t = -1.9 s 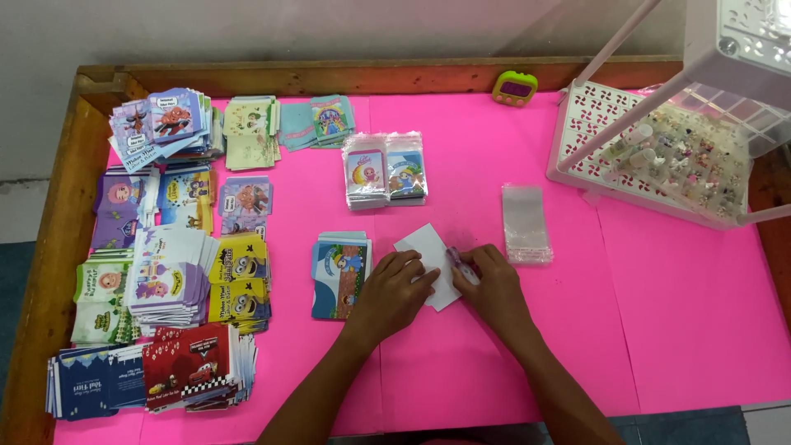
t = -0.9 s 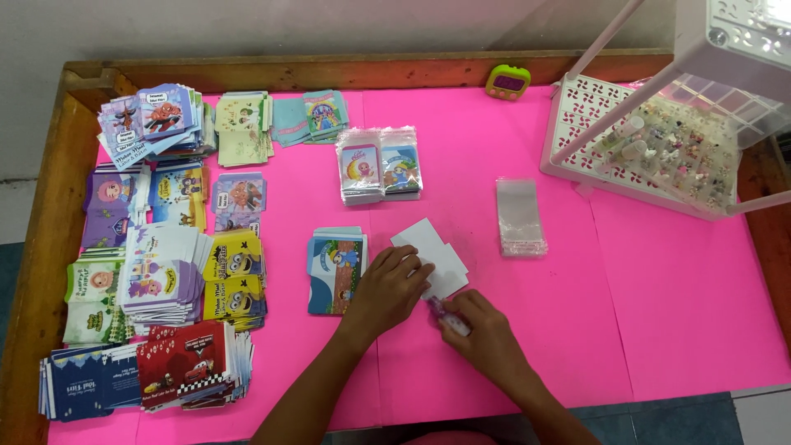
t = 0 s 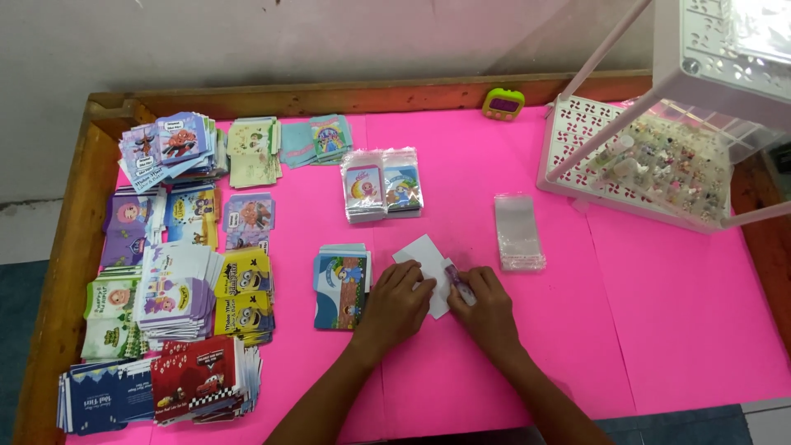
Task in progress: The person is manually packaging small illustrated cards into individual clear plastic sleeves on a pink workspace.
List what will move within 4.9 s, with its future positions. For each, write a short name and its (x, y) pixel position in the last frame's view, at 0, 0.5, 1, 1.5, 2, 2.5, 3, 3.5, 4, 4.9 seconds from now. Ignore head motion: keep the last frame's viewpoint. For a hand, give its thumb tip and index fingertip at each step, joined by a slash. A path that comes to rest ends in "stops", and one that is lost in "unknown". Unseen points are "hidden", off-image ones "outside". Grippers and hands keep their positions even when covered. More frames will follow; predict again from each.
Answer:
small purple glue tape roller: (460, 284) (461, 276) (464, 279) (453, 328) (472, 308) (466, 286) (474, 299) (475, 308) (464, 282) (468, 308)
right hand: (455, 288)/(458, 280) (456, 277)/(460, 268) (459, 279)/(464, 273) (444, 328)/(446, 320) (463, 310)/(466, 300) (456, 290)/(463, 279) (467, 302)/(471, 291) (468, 311)/(472, 303) (454, 285)/(461, 276) (462, 313)/(467, 303)

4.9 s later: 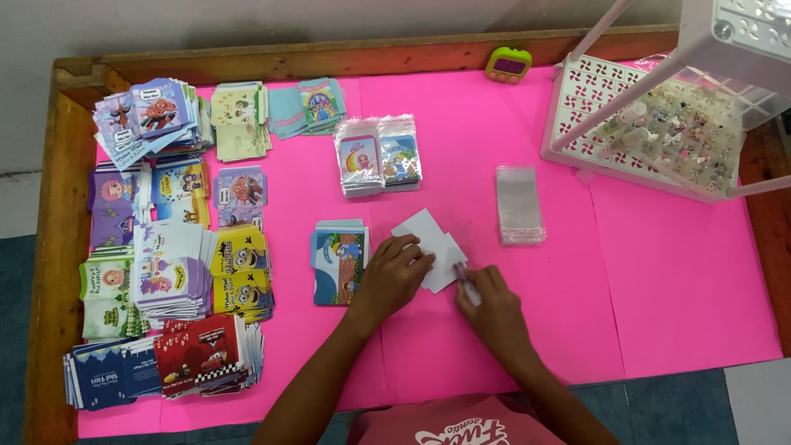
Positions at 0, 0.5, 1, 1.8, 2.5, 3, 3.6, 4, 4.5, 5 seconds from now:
small purple glue tape roller: (467, 284) (469, 285) (464, 266) (473, 282) (458, 302) (462, 261) (472, 279) (467, 292) (470, 274) (462, 259)
right hand: (461, 289)/(466, 280) (460, 288)/(467, 279) (456, 269)/(462, 259) (466, 287)/(470, 275) (450, 307)/(452, 297) (455, 264)/(461, 255) (465, 284)/(470, 273) (459, 297)/(462, 285) (459, 275)/(467, 268) (452, 262)/(460, 252)

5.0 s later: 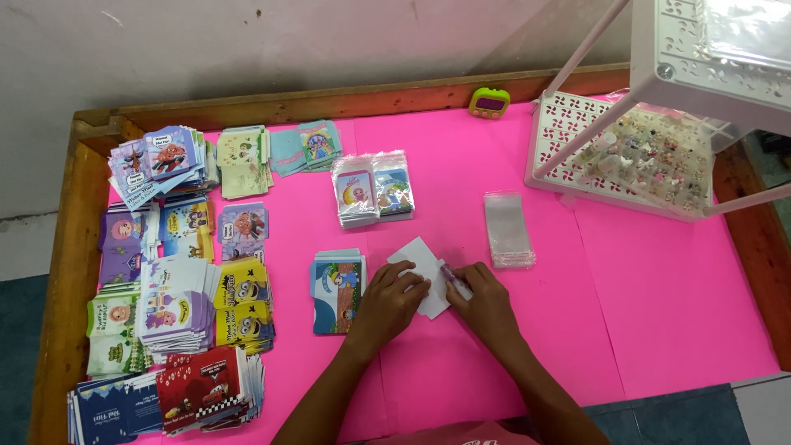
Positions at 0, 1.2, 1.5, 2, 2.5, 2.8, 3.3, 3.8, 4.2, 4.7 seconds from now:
small purple glue tape roller: (456, 282) (454, 326) (528, 270) (561, 259) stops
left hand: (424, 290)/(427, 286) (424, 290)/(429, 275) (426, 298)/(433, 286) (428, 319)/(432, 292) (416, 313)/(432, 293) stops
right hand: (447, 285)/(454, 275) (447, 331)/(445, 320) (526, 279)/(535, 271) (542, 263)/(561, 254) (490, 295)/(496, 292) (431, 312)/(433, 321) (422, 312)/(433, 318) (439, 313)/(445, 321) (455, 310)/(464, 319) (451, 308)/(460, 318)

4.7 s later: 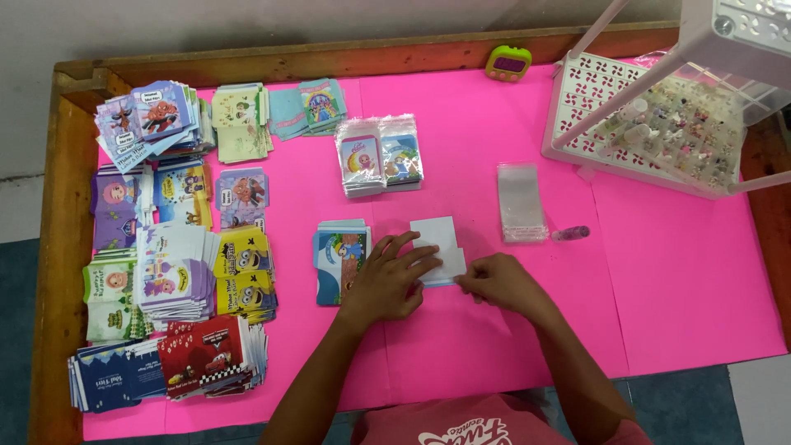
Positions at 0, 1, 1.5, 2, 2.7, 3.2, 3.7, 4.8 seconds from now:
left hand: (418, 287)/(437, 265) (419, 287)/(441, 263) (419, 286)/(439, 261) (421, 289)/(435, 257) (419, 289)/(438, 261) (432, 280)/(437, 259) (447, 271)/(445, 242) (446, 270)/(439, 245)
right hand: (459, 285)/(468, 294) (455, 286)/(461, 292) (449, 288)/(456, 296) (437, 291)/(444, 300) (461, 287)/(472, 295) (456, 269)/(473, 239) (456, 263)/(460, 242) (438, 240)/(448, 252)

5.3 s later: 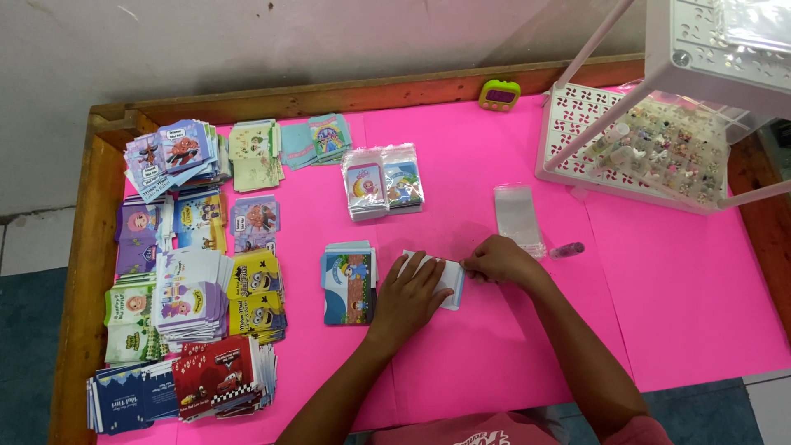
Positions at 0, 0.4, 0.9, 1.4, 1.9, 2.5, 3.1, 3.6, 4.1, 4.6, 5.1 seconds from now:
blue illustrated card with white back: (436, 279) (436, 279) (439, 279) (443, 285) (446, 288) (448, 306) (441, 315) (449, 303) (440, 316) (452, 301) (446, 300)
left hand: (451, 289)/(442, 264) (451, 291)/(441, 266) (453, 291)/(445, 262) (453, 293)/(445, 266) (450, 290)/(444, 269) (439, 280)/(441, 269) (434, 291)/(430, 291) (432, 293)/(427, 294) (432, 287)/(430, 289) (430, 297)/(425, 298) (434, 276)/(431, 283)
right hand: (464, 266)/(470, 276) (450, 260)/(458, 271) (473, 269)/(478, 281) (465, 276)/(466, 265) (464, 276)/(466, 259) (459, 279)/(453, 269) (446, 282)/(443, 279) (456, 272)/(452, 269) (442, 282)/(439, 279) (457, 271)/(456, 267) (458, 271)/(448, 263)

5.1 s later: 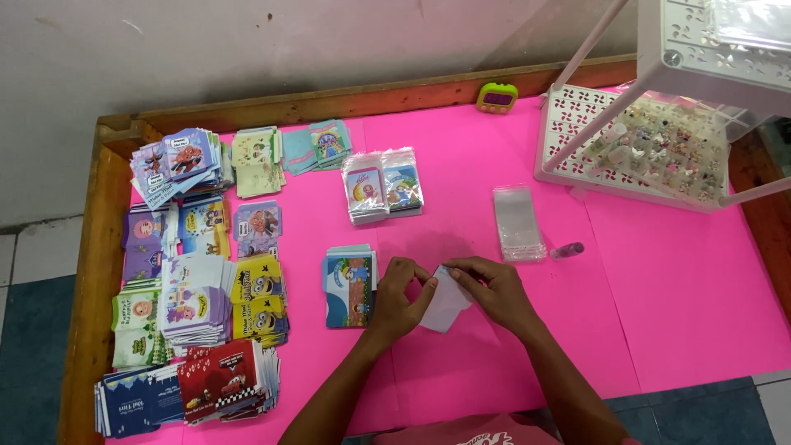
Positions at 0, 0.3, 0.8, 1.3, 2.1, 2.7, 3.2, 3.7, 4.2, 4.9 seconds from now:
blue illustrated card with white back: (444, 300) (437, 312) (435, 305) (432, 294) (448, 266) (452, 263) (454, 262) (455, 266) (447, 268) (452, 303)
left hand: (432, 276)/(429, 284) (436, 277)/(433, 281) (424, 270)/(422, 277) (406, 260)/(409, 263) (428, 280)/(420, 244) (440, 285)/(418, 244) (439, 283)/(422, 246) (436, 290)/(418, 243) (428, 289)/(431, 273) (438, 281)/(436, 272)
right hand: (454, 271)/(445, 263) (442, 281)/(437, 277) (465, 280)/(460, 275) (459, 296)/(449, 292) (451, 285)/(459, 277) (456, 281)/(482, 249) (443, 287)/(472, 246) (460, 285)/(482, 245) (491, 267)/(503, 240) (452, 286)/(446, 279)

